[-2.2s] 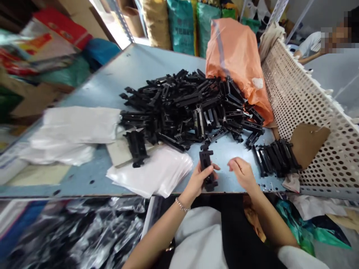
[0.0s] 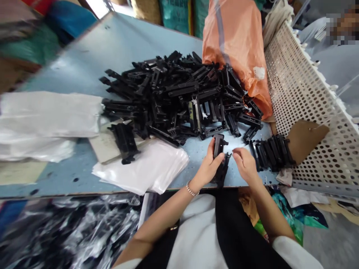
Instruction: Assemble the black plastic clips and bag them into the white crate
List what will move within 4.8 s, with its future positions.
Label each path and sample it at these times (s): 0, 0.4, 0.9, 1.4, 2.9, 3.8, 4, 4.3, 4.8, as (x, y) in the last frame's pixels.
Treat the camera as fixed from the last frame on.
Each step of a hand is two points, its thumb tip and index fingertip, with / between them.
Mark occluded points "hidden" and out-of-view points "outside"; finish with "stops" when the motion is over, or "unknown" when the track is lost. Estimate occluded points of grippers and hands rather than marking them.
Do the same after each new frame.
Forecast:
black plastic clip: (218, 152) (208, 157) (205, 169) (197, 163) hidden (217, 176) stops
black plastic clip: hidden hidden hidden hidden (214, 176) (206, 174) stops
black plastic clip: hidden hidden hidden hidden (248, 123) (244, 119) (245, 120) (218, 152) (209, 160)
left hand: (224, 153)/(216, 141) (216, 161)/(206, 146) (216, 163)/(211, 155) (207, 154)/(199, 146) (222, 158)/(217, 154) (199, 159)/(196, 152) (199, 159)/(197, 150) (216, 151)/(213, 143) (217, 155)/(212, 149)
right hand: (231, 155)/(229, 156) (219, 146)/(214, 153) (217, 163)/(220, 160) (206, 176)/(209, 175) (221, 148)/(219, 150) (244, 127)/(244, 118) (251, 126)/(251, 117) (224, 157)/(226, 145) (219, 143)/(216, 148)

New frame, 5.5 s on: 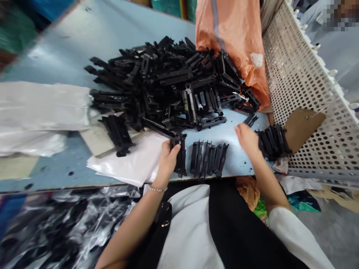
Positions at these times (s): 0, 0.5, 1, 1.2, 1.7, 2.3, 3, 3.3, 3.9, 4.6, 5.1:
black plastic clip: (179, 155) (198, 153) stops
black plastic clip: (250, 121) (247, 125) (212, 149) (202, 153) (186, 153) (187, 156) (185, 179) (182, 160) (155, 171) (167, 171) (153, 172)
left hand: (182, 145)/(178, 141) (196, 150)/(190, 139) (204, 149)/(208, 137) (209, 148)/(212, 142) (195, 138)/(196, 140) (190, 150)/(192, 150) (165, 166)/(170, 167) (149, 165)/(151, 167) (147, 163)/(145, 161) (149, 161)/(151, 165) (136, 163)/(144, 161)
right hand: (232, 129)/(235, 131) (246, 119)/(254, 115) (219, 145)/(227, 140) (219, 147)/(222, 144) (196, 165)/(202, 164) (226, 156)/(226, 145) (203, 181)/(201, 170) (197, 171)/(198, 166) (181, 168)/(173, 179) (191, 166)/(181, 178) (177, 166)/(167, 182)

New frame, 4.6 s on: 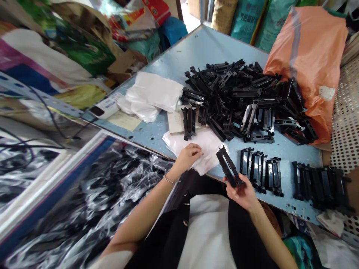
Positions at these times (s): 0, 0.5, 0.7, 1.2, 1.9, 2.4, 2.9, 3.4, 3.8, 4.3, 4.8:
black plastic clip: (255, 168) (255, 168) (255, 168) (255, 168) (255, 168) (255, 168) (255, 168) (255, 168) (255, 168) (250, 166) (237, 166)
black plastic clip: (245, 163) (245, 163) (245, 163) (245, 163) (227, 167) (235, 162) (210, 163) (227, 157) (220, 166) (74, 205) hidden
black plastic clip: (229, 169) (220, 165) (212, 162) (209, 160) hidden hidden hidden hidden hidden hidden hidden
clear plastic bag: hidden hidden hidden hidden hidden (205, 153) (203, 151) (220, 146) (220, 156) (68, 206) hidden
left hand: (202, 153)/(201, 156) (195, 151)/(199, 151) (194, 154)/(202, 145) (205, 188)/(216, 181) (139, 162)/(138, 161) (199, 152)/(195, 154) (189, 148)/(198, 142) (204, 172)/(215, 163) (218, 186)/(227, 172) (113, 190)/(107, 194) (201, 159)/(201, 162)
right hand: (238, 173)/(225, 180) (225, 168)/(214, 178) (219, 164)/(208, 175) (207, 190)/(206, 179) (238, 160)/(234, 155) (241, 174)/(239, 168) (218, 166)/(209, 173) (230, 164)/(218, 168) (215, 182)/(219, 168) (245, 159)/(244, 153) (238, 175)/(238, 171)

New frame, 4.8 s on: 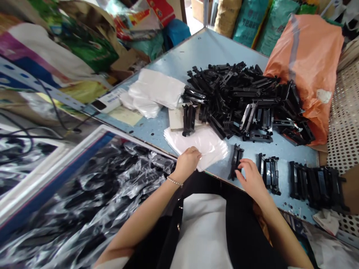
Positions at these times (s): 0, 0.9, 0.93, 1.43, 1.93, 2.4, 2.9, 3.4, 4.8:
black plastic clip: (264, 171) (264, 171) (264, 171) (264, 171) (264, 171) (264, 171) (264, 171) (265, 171) (208, 160)
black plastic clip: (236, 163) (220, 165) (219, 165) (221, 163) (227, 170) (214, 163) (132, 179) hidden hidden
clear plastic bag: (209, 152) (209, 151) (209, 151) (215, 151) (218, 159) (217, 156) (137, 176) hidden hidden
left hand: (201, 156)/(200, 159) (198, 153)/(204, 151) (198, 153)/(205, 151) (202, 166)/(214, 155) (214, 174)/(227, 165) (218, 187)/(224, 173) (139, 180)/(138, 176) (179, 173)/(178, 176) (192, 153)/(202, 146)
right hand: (236, 172)/(236, 169) (229, 171)/(220, 173) (229, 170)/(220, 173) (228, 167)/(223, 170) (235, 173)/(226, 177) (218, 179)/(216, 172) (215, 194)/(208, 195) (259, 177)/(263, 172) (216, 161)/(208, 167)

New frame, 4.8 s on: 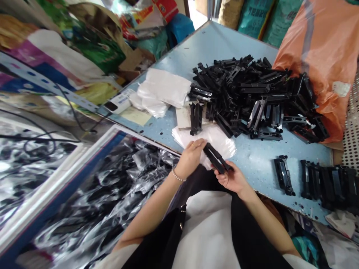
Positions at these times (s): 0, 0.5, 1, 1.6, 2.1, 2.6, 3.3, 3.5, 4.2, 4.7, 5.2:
black plastic clip: (283, 176) (283, 176) (283, 176) (283, 176) (283, 176) (283, 176) (283, 176) (275, 171) (282, 176) (266, 183) (258, 168)
black plastic clip: (217, 159) (207, 156) (196, 159) (180, 168) hidden hidden hidden hidden hidden hidden hidden
clear plastic bag: (212, 148) (206, 153) (196, 158) (180, 168) hidden hidden hidden hidden hidden hidden hidden
clear plastic bag: hidden hidden hidden (217, 154) (233, 167) (238, 164) (250, 166) (254, 155) (265, 162) (270, 164) (259, 161)
left hand: (200, 152)/(210, 146) (215, 168)/(222, 163) (207, 176)/(212, 171) (185, 169)/(184, 163) unknown
right hand: (224, 160)/(216, 166) (222, 173)/(218, 163) (225, 167)/(221, 157) (222, 164)/(218, 151) (242, 171)/(245, 159) (240, 164)/(241, 169) (267, 162)/(264, 161) (276, 173)/(276, 161) (274, 182)/(286, 176) (279, 198)/(265, 197) (265, 185)/(253, 174)

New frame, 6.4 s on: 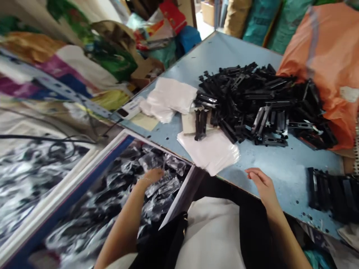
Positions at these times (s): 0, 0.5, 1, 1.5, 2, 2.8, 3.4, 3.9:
black plastic clip: hidden (278, 147) (269, 172) (256, 166) (258, 173) (264, 176) stops
black plastic clip: hidden hidden (271, 144) (271, 144) (271, 144) (267, 146) (263, 155) (249, 170)
black plastic clip: hidden hidden (300, 136) (300, 136) (300, 136) (300, 136) (300, 136) (286, 134)
left hand: (177, 174)/(171, 176) (241, 168)/(243, 162) (276, 173)/(269, 164) (260, 152)/(258, 160) (261, 164)/(253, 156) (270, 148)/(263, 140) (271, 153)/(265, 143) (249, 162)/(248, 153)
right hand: (250, 171)/(246, 171) (271, 150)/(273, 148) (282, 174)/(279, 167) (259, 178)/(256, 177) (264, 161)/(261, 165) (276, 155)/(269, 152) (278, 160)/(267, 165) (278, 145)/(277, 145)

